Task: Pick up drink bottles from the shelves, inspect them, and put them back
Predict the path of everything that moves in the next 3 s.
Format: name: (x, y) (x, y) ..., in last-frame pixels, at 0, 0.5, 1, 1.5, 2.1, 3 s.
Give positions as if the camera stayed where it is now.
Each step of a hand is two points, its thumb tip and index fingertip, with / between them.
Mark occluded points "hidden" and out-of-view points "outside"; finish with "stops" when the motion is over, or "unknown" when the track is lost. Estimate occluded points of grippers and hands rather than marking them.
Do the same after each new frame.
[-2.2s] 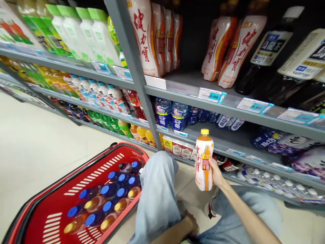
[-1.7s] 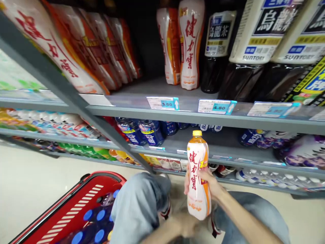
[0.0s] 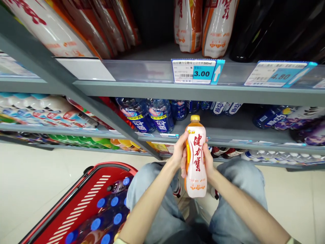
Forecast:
orange Jianlibao drink bottle with yellow cap: (196, 157) (197, 159) (197, 159) (196, 157) (191, 156) (177, 150)
left hand: (188, 131)/(204, 140) (190, 132)/(205, 139) (189, 132)/(204, 138) (188, 131)/(205, 139) (189, 130)/(191, 129) (157, 125)/(172, 119)
right hand: (203, 143)/(182, 155) (205, 143)/(184, 155) (204, 143)/(184, 155) (202, 143)/(184, 155) (187, 147)/(182, 154) (177, 170)/(178, 150)

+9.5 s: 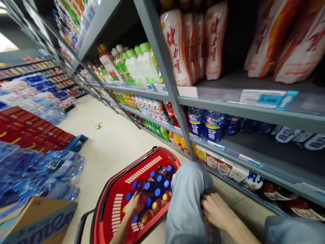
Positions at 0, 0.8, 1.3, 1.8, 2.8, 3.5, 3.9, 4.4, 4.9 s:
orange Jianlibao drink bottle with yellow cap: (142, 191) (148, 175) (243, 194) (231, 177) (225, 178) (233, 182) (230, 184) (233, 195) (232, 192)
right hand: (207, 208)/(204, 208) (202, 192)/(199, 184) unknown

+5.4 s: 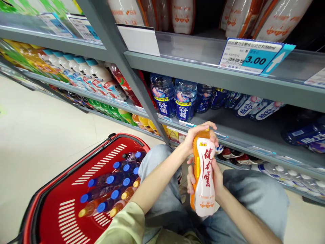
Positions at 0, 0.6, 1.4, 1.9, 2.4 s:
left hand: (209, 126)/(214, 129) (209, 127)/(215, 129) (209, 126)/(214, 130) (216, 130)/(213, 133) (215, 130)/(213, 132)
right hand: (212, 159)/(190, 161) (212, 158)/(191, 162) (212, 159)/(189, 162) (209, 153)/(194, 159) (208, 152)/(194, 158)

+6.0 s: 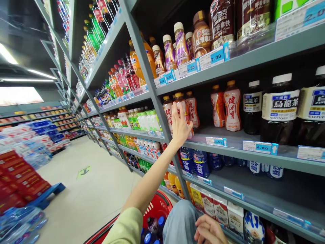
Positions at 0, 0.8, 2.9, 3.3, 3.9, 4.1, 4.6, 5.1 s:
orange Jianlibao drink bottle with yellow cap: (183, 117) (186, 130) stops
orange Jianlibao drink bottle with yellow cap: hidden hidden (178, 230) (225, 229) (230, 227) (230, 223) (230, 227) (228, 226)
left hand: (189, 121)/(181, 102) (169, 183)/(175, 178) (162, 233)/(169, 243) (217, 209)/(228, 212) (221, 173)/(224, 173) (224, 176)/(226, 174) (222, 178)/(225, 177) (225, 178)/(226, 179)

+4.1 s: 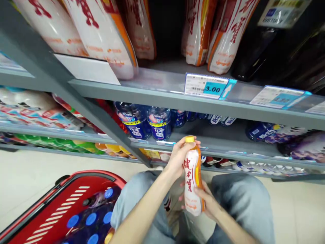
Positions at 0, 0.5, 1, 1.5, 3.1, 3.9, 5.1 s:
orange Jianlibao drink bottle with yellow cap: (192, 178) (191, 182) (191, 181) (191, 180) (190, 176) (200, 188) (195, 184)
left hand: (197, 143)/(196, 138) (196, 146)/(196, 142) (196, 144)/(194, 143) (196, 144)/(194, 143) (197, 147)/(195, 143) (198, 147)/(198, 144) (200, 147)/(199, 148)
right hand: (193, 189)/(187, 181) (199, 181)/(179, 190) (196, 177)/(179, 189) (197, 178)/(179, 189) (197, 176)/(184, 184) (203, 175)/(189, 196) (200, 177)/(183, 191)

